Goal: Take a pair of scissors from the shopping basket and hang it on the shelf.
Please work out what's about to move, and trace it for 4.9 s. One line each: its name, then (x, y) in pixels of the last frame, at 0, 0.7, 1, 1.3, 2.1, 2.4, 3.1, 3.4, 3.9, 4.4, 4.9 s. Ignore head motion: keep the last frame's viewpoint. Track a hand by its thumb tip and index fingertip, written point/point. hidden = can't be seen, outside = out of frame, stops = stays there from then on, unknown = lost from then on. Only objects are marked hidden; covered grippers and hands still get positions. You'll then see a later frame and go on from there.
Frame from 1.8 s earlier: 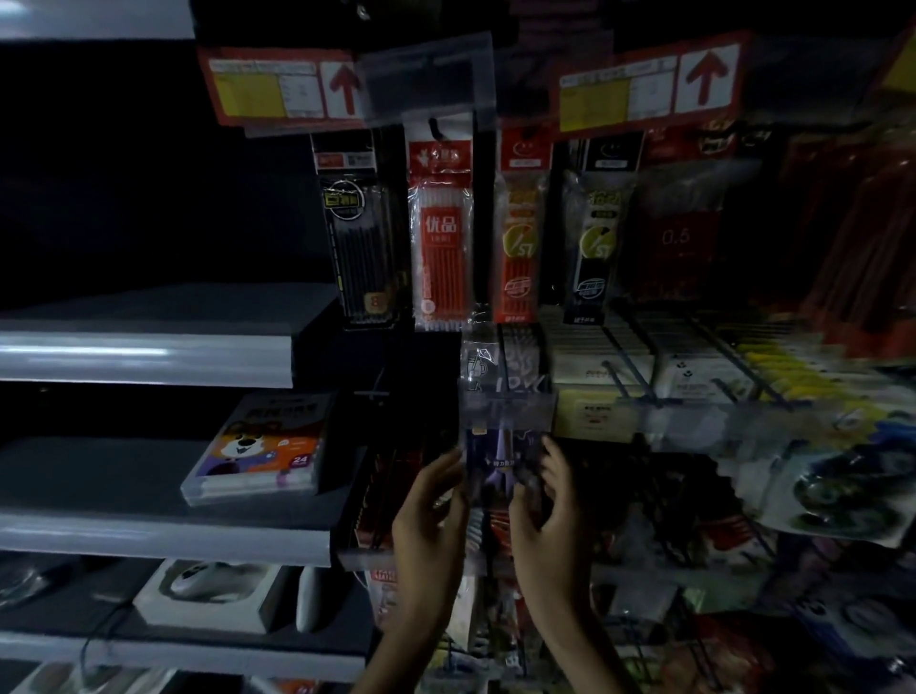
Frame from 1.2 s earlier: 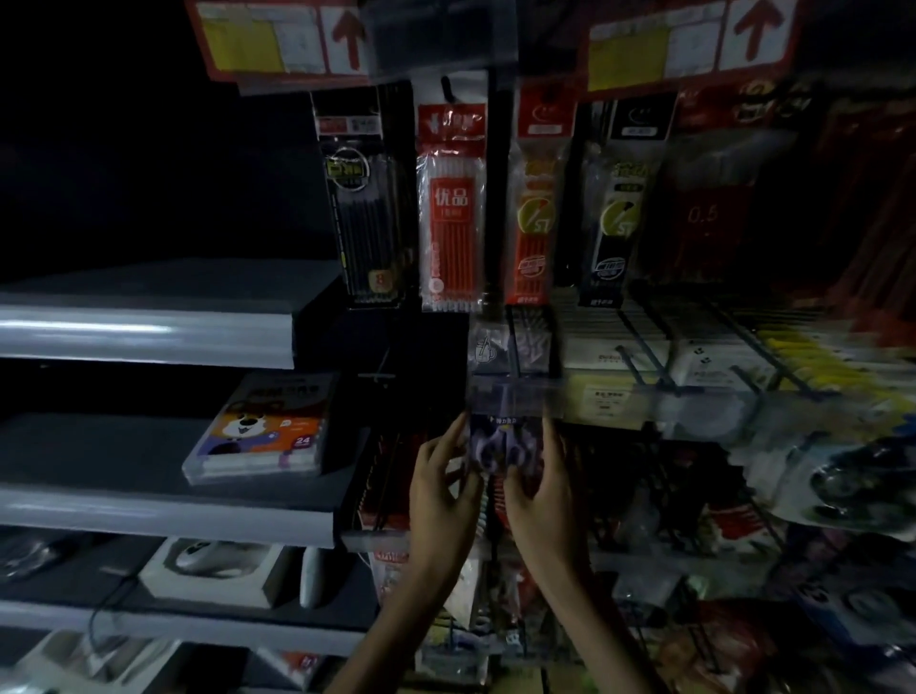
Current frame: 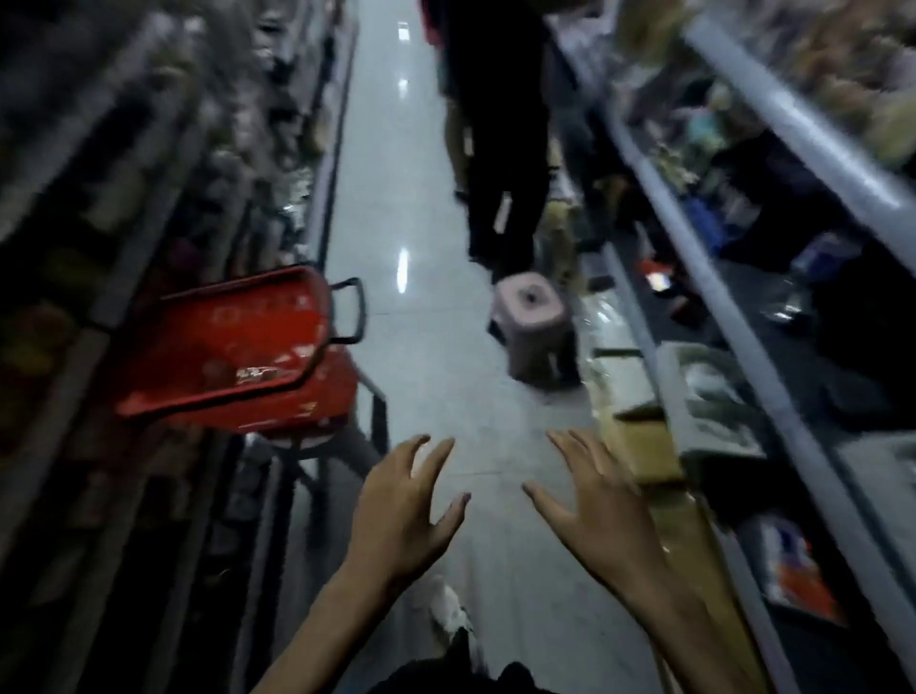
purple scissors pack: hidden (258, 380) (258, 380) (258, 380) (258, 380) (255, 379) (246, 393) (218, 340) (245, 272) (368, 295) (715, 595)
pink scissors in brown pack: hidden (299, 388) (299, 388) (299, 388) (298, 390) (302, 376) (255, 331) (233, 292) (251, 238) (376, 309) outside
left hand: (466, 495)/(448, 442) (201, 404)/(187, 399) (208, 389)/(192, 378) (215, 375)/(215, 384) (236, 373)/(233, 371) (260, 377)/(239, 389) (250, 376)/(247, 390) (216, 331)/(213, 326) (247, 253)/(246, 252) (353, 274)/(374, 276) (707, 541)/(744, 563)
right hand: (528, 481)/(550, 434) (263, 360)/(264, 338) (264, 353)/(268, 343) (287, 372)/(288, 368) (287, 385)/(283, 379) (297, 372)/(304, 365) (269, 330)/(246, 323) (260, 284)/(232, 285) (238, 236)/(266, 215) (375, 255)/(400, 260) outside

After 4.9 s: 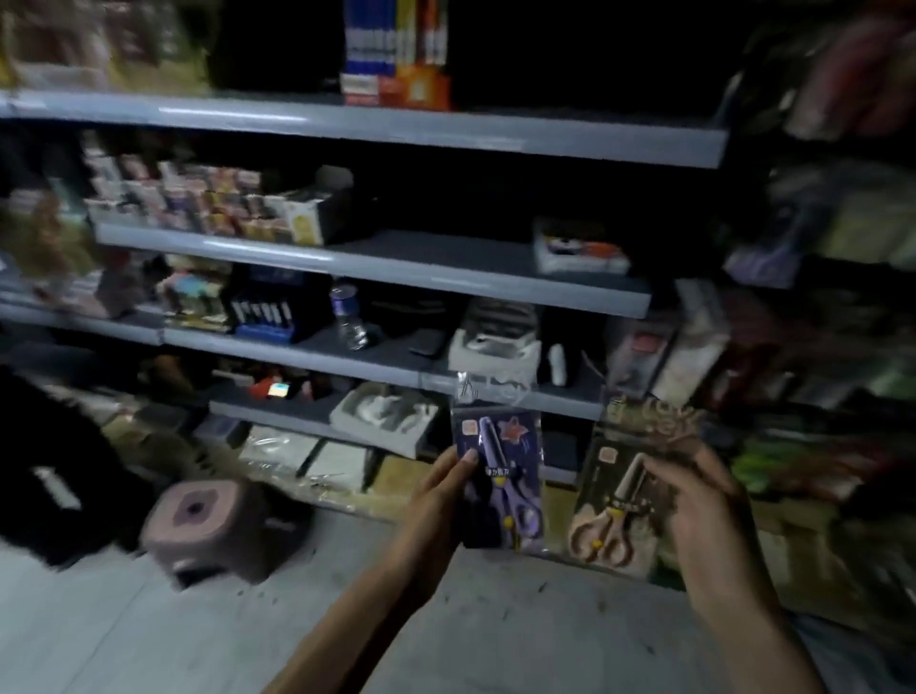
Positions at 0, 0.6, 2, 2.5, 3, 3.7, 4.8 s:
purple scissors pack: (499, 472) (802, 363) (834, 265) (842, 244) (805, 253) (812, 250) (797, 238)
pink scissors in brown pack: (624, 501) (886, 401) (861, 284) (838, 263) (823, 263) (826, 310) (795, 296)
left hand: (470, 457)/(486, 445) (778, 344)/(797, 352) (840, 159)/(850, 181) (848, 167)/(863, 175) (793, 215)/(811, 206) (768, 266)/(776, 256) (759, 260)/(766, 230)
right hand: (645, 457)/(643, 443) (886, 345)/(869, 342) (865, 232)/(860, 235) (849, 213)/(849, 220) (838, 215)/(834, 222) (832, 268)/(845, 246) (803, 259)/(819, 236)

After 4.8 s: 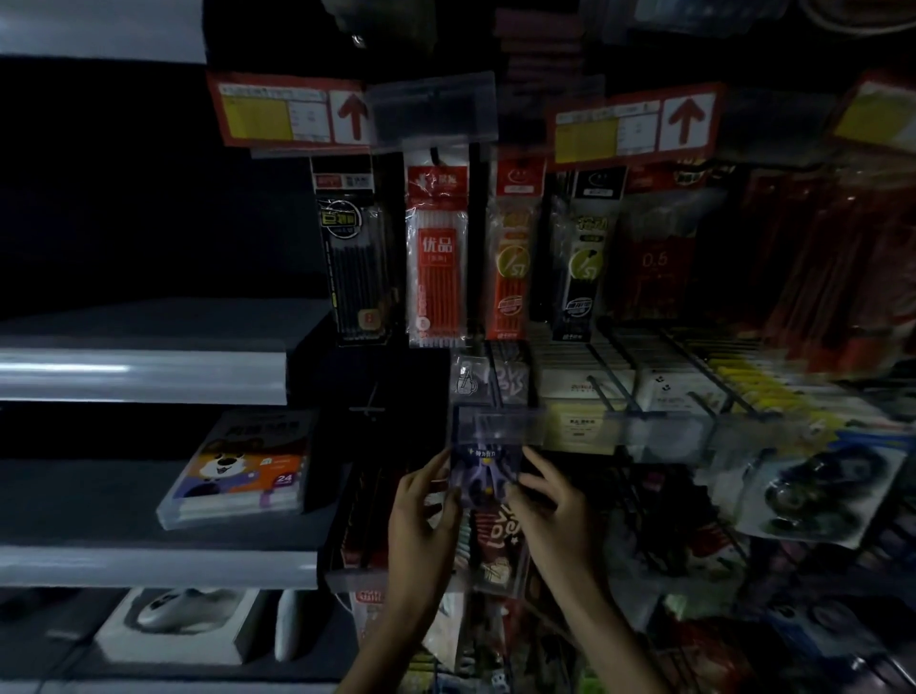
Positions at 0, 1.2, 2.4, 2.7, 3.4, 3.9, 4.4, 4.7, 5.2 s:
pink scissors in brown pack: (501, 544) (511, 569) (506, 516) (505, 511) (495, 482) (497, 469) (497, 459) (487, 464) (430, 513)
left hand: (453, 487)/(447, 448) (473, 517)/(484, 518) (454, 427)/(471, 410) (453, 434)/(470, 410) (454, 484)/(455, 474) (463, 496)/(452, 465) (465, 501)/(452, 459) (458, 525)/(440, 470) outside
right hand: (507, 481)/(525, 443) (533, 513)/(529, 512) (525, 435)/(520, 442) (525, 426)/(519, 433) (512, 463)/(528, 449) (489, 495)/(543, 443) (489, 504)/(540, 440) (485, 531)/(532, 467) outside

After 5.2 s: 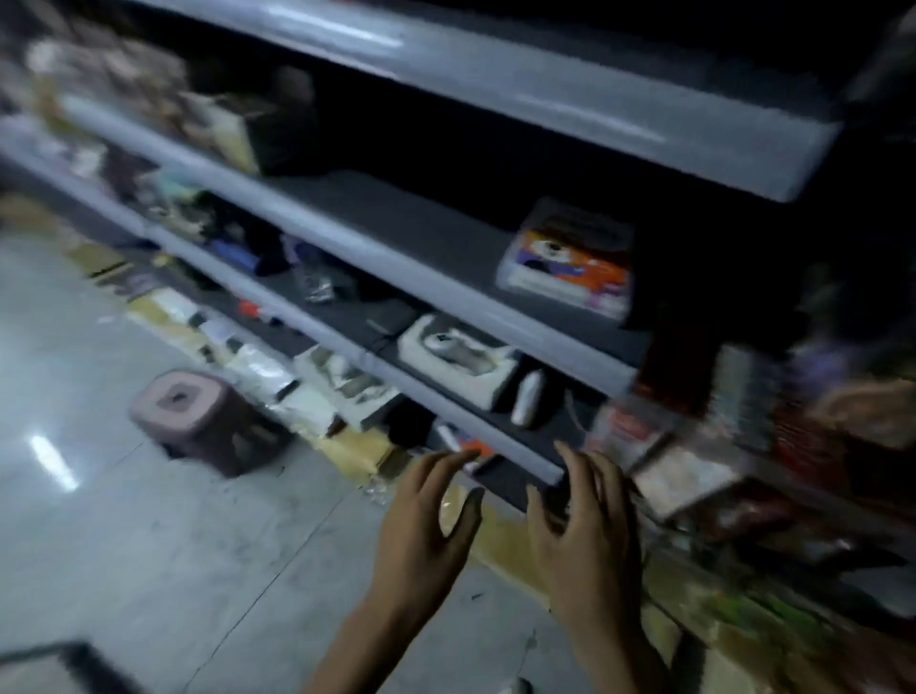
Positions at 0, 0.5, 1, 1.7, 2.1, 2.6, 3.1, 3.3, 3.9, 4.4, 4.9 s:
left hand: (478, 488)/(479, 451) outside outside outside outside outside outside outside outside (575, 596)/(587, 634) (903, 401)/outside
right hand: (531, 491)/(558, 449) outside outside outside outside outside outside outside outside (705, 690)/(691, 657) outside

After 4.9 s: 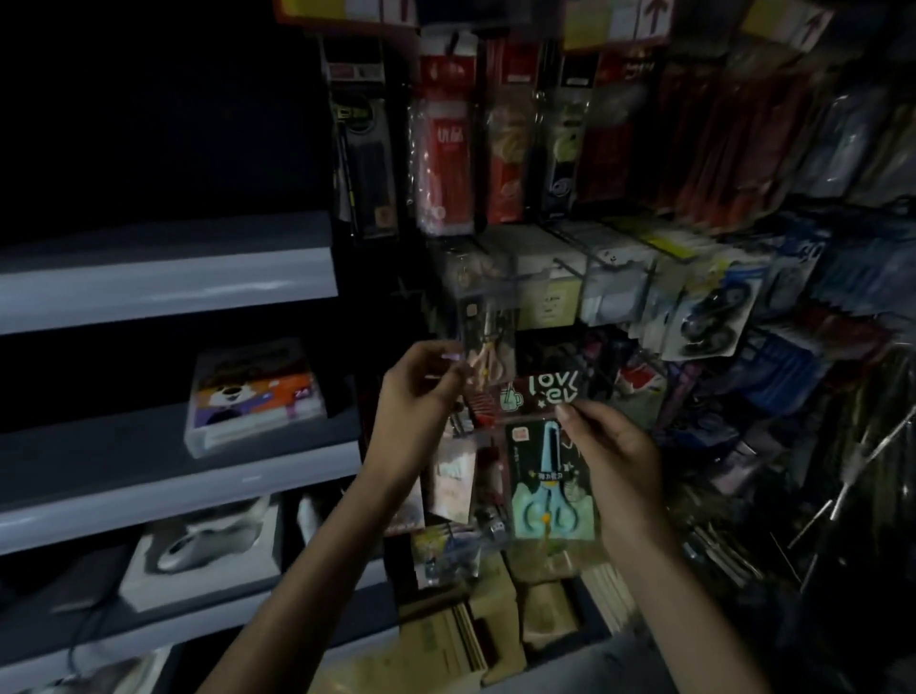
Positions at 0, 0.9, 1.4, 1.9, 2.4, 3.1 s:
mint green scissors pack: (550, 472) (530, 363) (529, 353) (510, 348) (507, 340) (502, 335)
left hand: (460, 366)/(465, 354) (488, 294)/(498, 275) (480, 324)/(484, 291) (468, 349)/(462, 327) (470, 366)/(469, 354) (467, 360)/(460, 351)
right hand: (562, 408)/(558, 406) (529, 308)/(522, 306) (519, 295)/(514, 300) (512, 300)/(512, 303) (513, 344)/(526, 328) (505, 356)/(521, 331)

